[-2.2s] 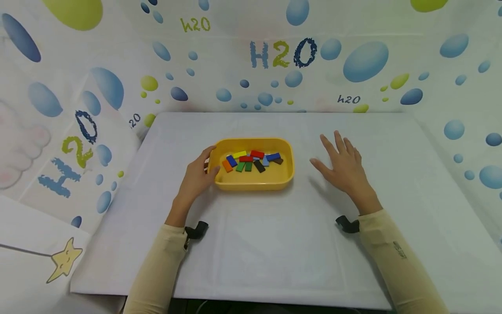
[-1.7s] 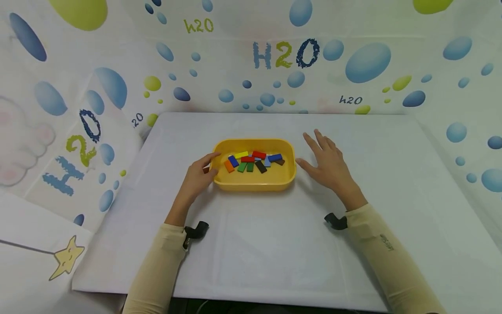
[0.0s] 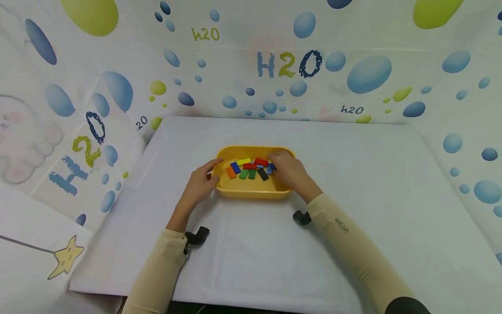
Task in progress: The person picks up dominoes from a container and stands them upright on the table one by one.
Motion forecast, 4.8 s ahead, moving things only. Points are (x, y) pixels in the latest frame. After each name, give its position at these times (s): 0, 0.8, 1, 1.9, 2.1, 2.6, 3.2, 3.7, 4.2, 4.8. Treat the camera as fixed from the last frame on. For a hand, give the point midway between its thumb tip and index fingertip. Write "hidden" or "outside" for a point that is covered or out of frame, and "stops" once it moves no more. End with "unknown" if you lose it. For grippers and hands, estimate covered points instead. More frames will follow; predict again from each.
dark blue domino: (273, 167) (271, 167) (272, 166) (280, 156) (286, 155) (308, 153) (326, 154) (337, 155) (339, 159) (338, 160)
right hand: (266, 165) (266, 167) (265, 168) (271, 157) (277, 156) (300, 154) (318, 154) (330, 155) (331, 158) (331, 161)

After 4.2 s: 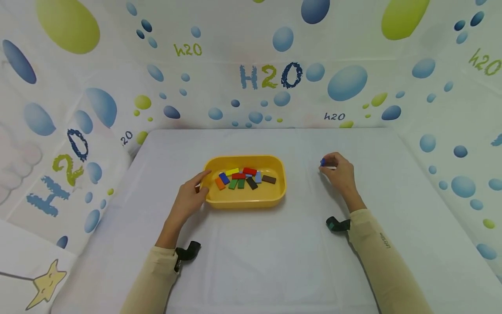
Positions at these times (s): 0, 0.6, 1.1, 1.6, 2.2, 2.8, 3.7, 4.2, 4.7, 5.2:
right hand: (316, 163) (317, 165) (317, 163) (306, 154) (270, 153) (248, 160) (237, 170) (237, 173) stops

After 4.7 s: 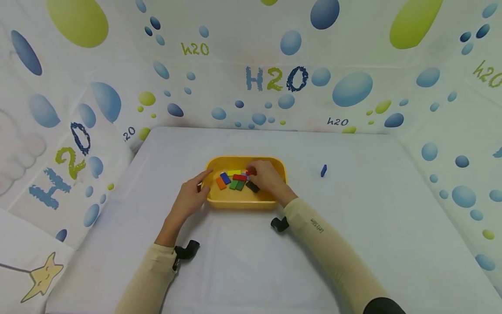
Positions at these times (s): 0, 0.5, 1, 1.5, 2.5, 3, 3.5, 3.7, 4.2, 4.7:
red domino: (250, 172) (251, 173) (250, 173) (251, 168) (259, 162) (264, 160) (277, 157) (284, 157) (300, 156) (314, 153)
right hand: (241, 173) (242, 175) (241, 173) (241, 168) (250, 162) (256, 159) (269, 157) (276, 157) (291, 155) (305, 153)

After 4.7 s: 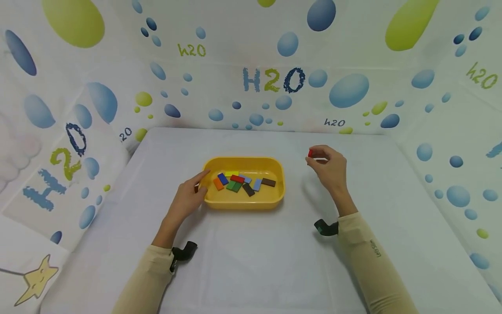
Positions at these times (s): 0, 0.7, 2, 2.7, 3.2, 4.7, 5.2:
red domino: (311, 154) (328, 152) (331, 161) (329, 165) stops
right hand: (302, 154) (318, 152) (324, 161) (322, 165) (321, 166) (319, 153) (301, 151)

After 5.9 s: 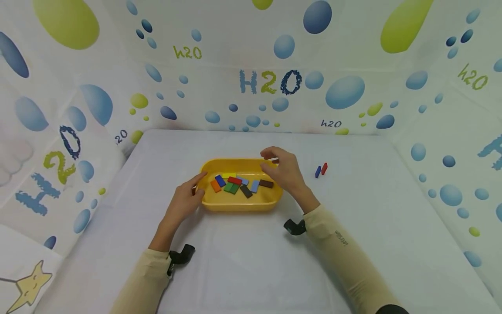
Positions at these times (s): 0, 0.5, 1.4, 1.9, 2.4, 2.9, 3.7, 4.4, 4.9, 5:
right hand: (255, 159) (241, 166) (224, 175) (226, 180) (225, 182) (226, 184) (227, 182) (227, 180) (230, 177) (231, 177)

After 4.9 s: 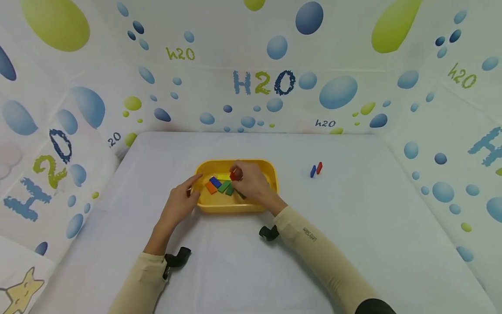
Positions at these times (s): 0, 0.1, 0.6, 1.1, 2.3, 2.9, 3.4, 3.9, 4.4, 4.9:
red domino: (234, 176) (234, 175) (238, 172) (248, 169) (275, 168) (288, 171) (302, 173) (310, 176) (312, 178) (312, 180)
right hand: (225, 178) (226, 178) (229, 174) (239, 171) (266, 168) (281, 171) (296, 175) (303, 177) stops

